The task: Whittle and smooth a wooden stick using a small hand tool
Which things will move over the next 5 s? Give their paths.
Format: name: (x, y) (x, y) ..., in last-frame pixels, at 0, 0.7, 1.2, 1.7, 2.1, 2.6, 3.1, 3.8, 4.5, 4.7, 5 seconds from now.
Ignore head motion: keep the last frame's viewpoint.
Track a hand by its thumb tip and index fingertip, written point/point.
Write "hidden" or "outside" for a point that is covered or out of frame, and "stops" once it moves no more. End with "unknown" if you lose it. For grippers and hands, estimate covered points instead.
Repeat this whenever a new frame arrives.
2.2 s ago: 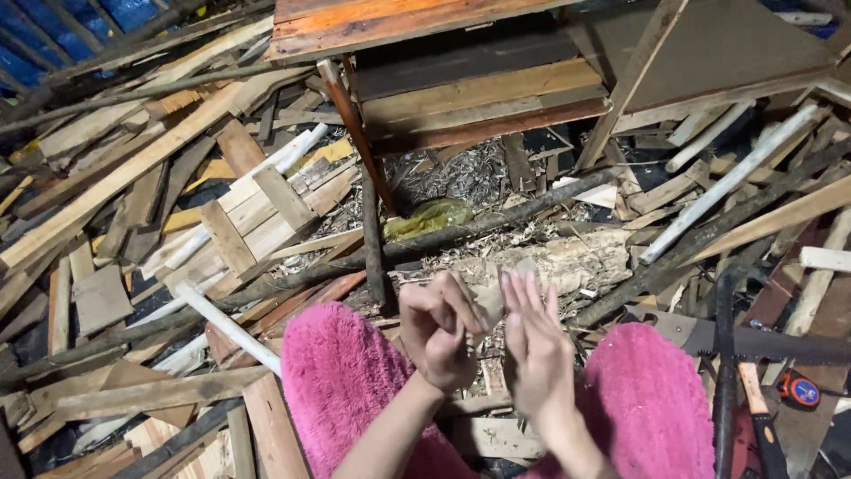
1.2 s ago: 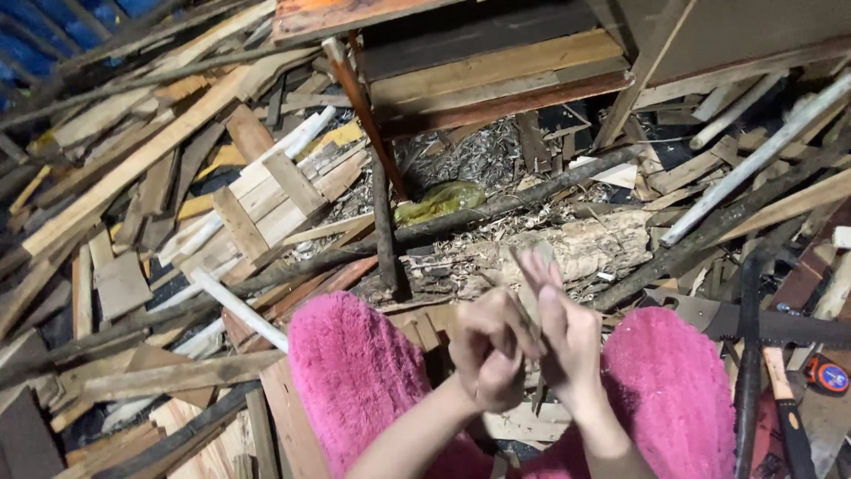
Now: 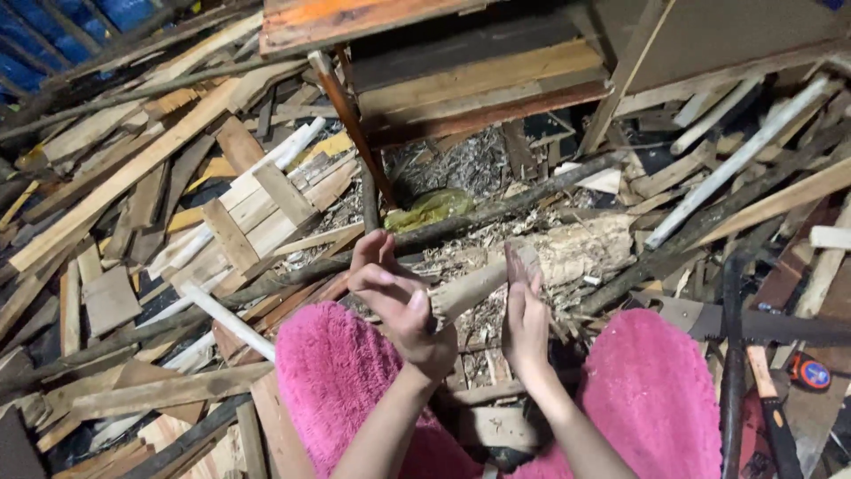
peeled pale wooden stick: (476, 285) (479, 293) (479, 288) (461, 286) (465, 290) (452, 281) (461, 286) (462, 290) (468, 285) stops
small piece of brown sandpaper: (512, 263) (489, 281) (508, 261) (499, 269) (485, 272) (481, 286) (493, 263) (482, 264) (485, 261) (468, 258) (476, 256)
left hand: (439, 291)/(401, 287) (444, 301)/(406, 287) (440, 310)/(408, 280) (420, 298)/(385, 274) (435, 305)/(416, 291) (404, 285)/(393, 269) (425, 293)/(412, 280) (438, 292)/(423, 286) (452, 296)/(429, 277) (451, 303)/(430, 285) (447, 301)/(426, 283)
right hand: (512, 284)/(502, 262) (497, 327)/(493, 280) (506, 294)/(507, 257) (506, 309)/(501, 268) (494, 312)/(489, 273) (498, 326)/(487, 292) (487, 313)/(481, 282) (491, 322)/(488, 286) (493, 336)/(492, 284) (489, 327)/(479, 272) (490, 309)/(485, 268)

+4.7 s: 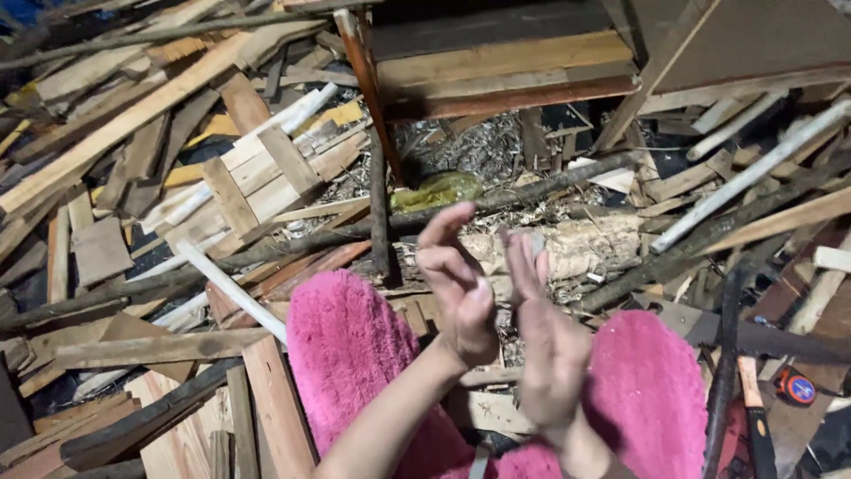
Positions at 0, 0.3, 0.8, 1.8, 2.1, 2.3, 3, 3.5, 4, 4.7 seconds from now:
peeled pale wooden stick: (503, 278) (502, 274) (501, 272) (504, 276) (498, 272) (501, 274) (490, 271) (490, 270) (508, 265) (515, 265)
small piece of brown sandpaper: (507, 247) (510, 246) (525, 256) (519, 259) (514, 260) (523, 256) (511, 266) (497, 268) (521, 259) (523, 259)
left hand: (485, 292)/(465, 272) (479, 289)/(459, 269) (448, 267)/(427, 257) (447, 271)/(429, 258) (448, 270)/(436, 257) (455, 268)/(444, 255) (457, 266)/(436, 254) (444, 254)/(437, 251) (408, 245)/(408, 229) (440, 236)/(446, 230)
right hand: (523, 320)/(516, 263) (519, 301)/(518, 259) (523, 276)/(516, 245) (506, 298)/(513, 265) (507, 311)/(510, 269) (516, 306)/(517, 265) (508, 310)/(510, 272) (505, 318)/(504, 269) (519, 278)/(512, 252) (522, 277)/(514, 254)

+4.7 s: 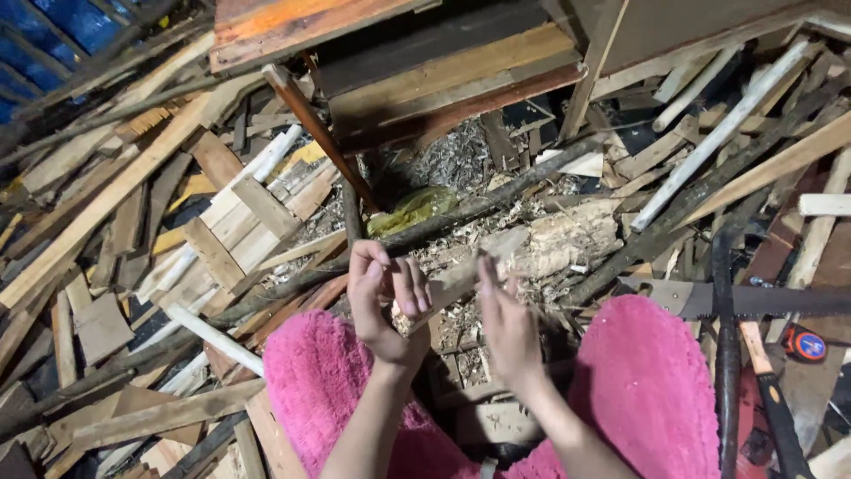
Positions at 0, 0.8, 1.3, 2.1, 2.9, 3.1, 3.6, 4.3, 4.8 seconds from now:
peeled pale wooden stick: (456, 281) (465, 277) (468, 273) (471, 281) (476, 277) (462, 289) (458, 281) (459, 274) (449, 287)
small piece of brown sandpaper: (483, 267) (448, 290) (458, 282) (464, 292) (464, 292) (476, 272) (497, 255) (445, 280) (475, 268)
left hand: (376, 265)/(383, 258) (425, 291)/(387, 250) (432, 302)/(394, 261) (441, 304)/(396, 257) (448, 310)/(401, 254) (435, 302)/(386, 256) (423, 287)/(368, 247) (426, 292)/(388, 233) (369, 264)/(371, 260)
right hand: (483, 286)/(476, 263) (464, 337)/(457, 296) (470, 333)/(462, 290) (476, 332)/(463, 303) (477, 340)/(467, 303) (484, 297)/(477, 269) (494, 275)/(490, 253) (488, 320)/(476, 309) (493, 293)/(479, 269)

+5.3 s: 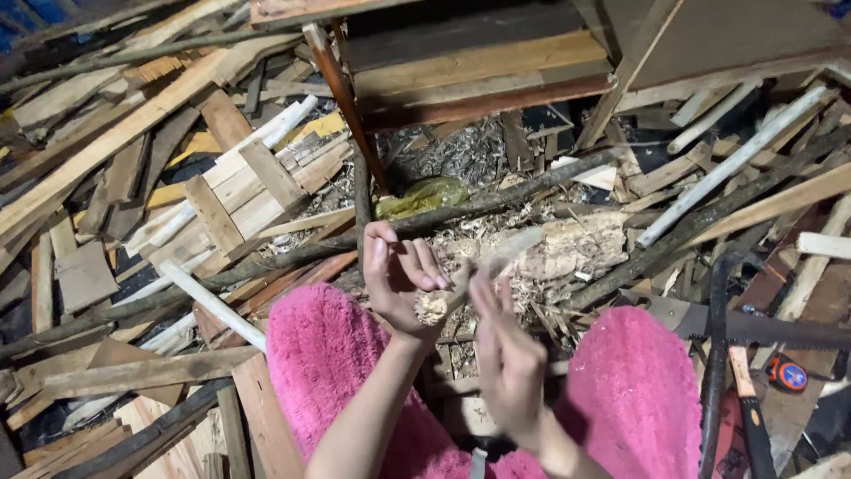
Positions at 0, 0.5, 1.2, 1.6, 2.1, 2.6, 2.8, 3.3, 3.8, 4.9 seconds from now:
peeled pale wooden stick: (468, 277) (478, 271) (479, 264) (482, 273) (485, 274) (498, 266) (487, 275) (489, 266) (475, 251) (473, 202)
small piece of brown sandpaper: (471, 277) (464, 281) (448, 298) (481, 276) (486, 269) (462, 280) (490, 261) (458, 280) (496, 243) (486, 209)
left hand: (382, 246)/(394, 238) (359, 248)/(388, 244) (378, 237)/(399, 239) (428, 248)/(384, 225) (439, 244)/(398, 229) (433, 238)/(397, 198) (425, 238)/(399, 194) (403, 234)/(382, 198) (383, 244)/(396, 232) (471, 164)/(468, 81)
right hand: (481, 316)/(477, 282) (470, 328)/(464, 295) (460, 346)/(456, 308) (481, 320)/(475, 286) (490, 301)/(490, 267) (476, 321)/(471, 279) (498, 285)/(488, 257) (476, 324)/(465, 282) (495, 265)/(494, 238) (481, 256)/(483, 211)

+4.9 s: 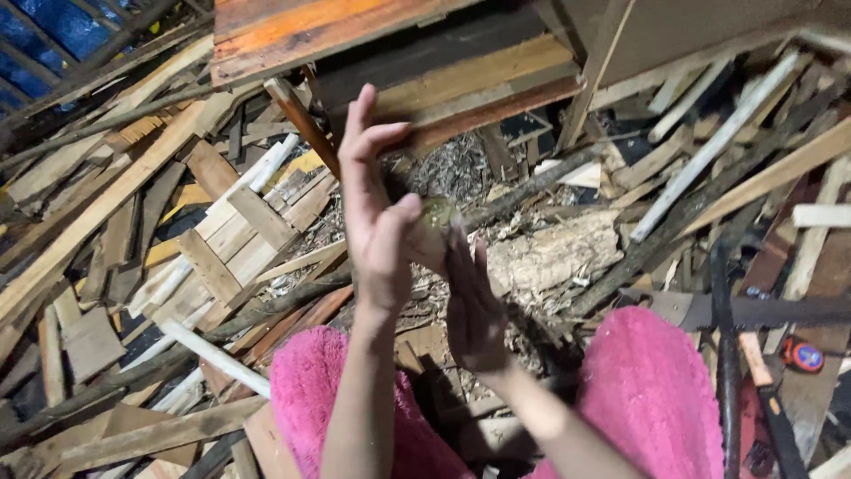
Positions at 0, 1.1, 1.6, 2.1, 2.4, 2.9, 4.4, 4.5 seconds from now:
peeled pale wooden stick: (428, 239) (420, 235) (415, 247) (413, 266) (437, 268) (420, 263) (376, 258) (369, 266)
small piece of brown sandpaper: (453, 236) hidden (440, 227) (414, 222) (394, 217) (451, 244) (376, 212) hidden
left hand: (421, 203)/(405, 124) (410, 194)/(349, 141) (386, 183)/(326, 160) (356, 196)/(298, 194) (361, 198)/(297, 193) (359, 208)/(311, 212) (364, 220)/(300, 193) (368, 237)/(303, 201)
right hand: (455, 282)/(451, 238) (451, 281)/(437, 231) (452, 253)/(432, 224) (498, 283)/(487, 281) (417, 277)/(405, 230) (462, 253)/(445, 244) (410, 273)/(382, 228) (424, 292)/(399, 250)

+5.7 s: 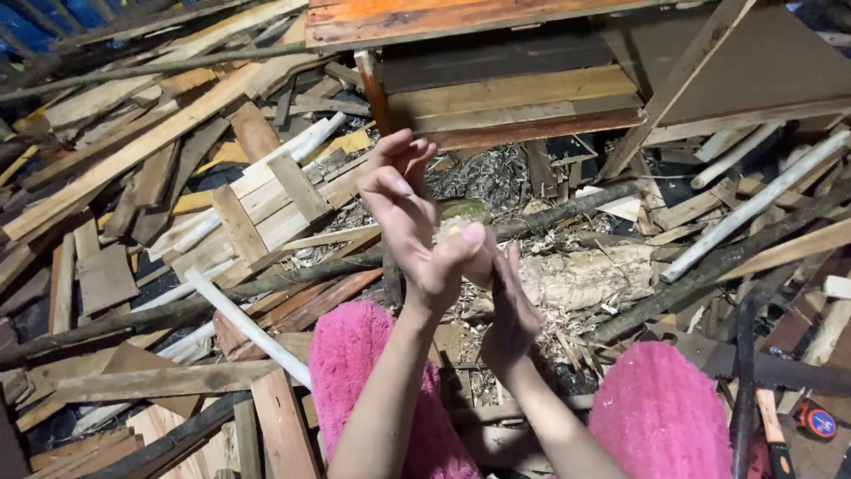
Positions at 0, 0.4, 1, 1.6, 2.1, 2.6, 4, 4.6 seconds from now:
peeled pale wooden stick: (476, 259) (470, 260) (454, 244) (475, 251) (474, 251) (479, 247) (482, 225) (497, 251)
small piece of brown sandpaper: hidden hidden hidden (498, 256) (514, 268) (501, 252) (503, 201) (539, 269)
left hand: (469, 222)/(402, 181) (426, 202)/(361, 187) (366, 175)/(337, 177) (418, 192)/(427, 186) (413, 198)/(392, 171) (441, 207)/(414, 170) (462, 209)/(441, 183) (454, 201)/(434, 169)
right hand: (501, 286)/(488, 243) (499, 276)/(488, 271) (507, 286)/(505, 265) (500, 273)/(489, 247) (515, 282)/(505, 257) (506, 268)/(491, 254) (516, 249)/(495, 199) (568, 299)/(532, 309)

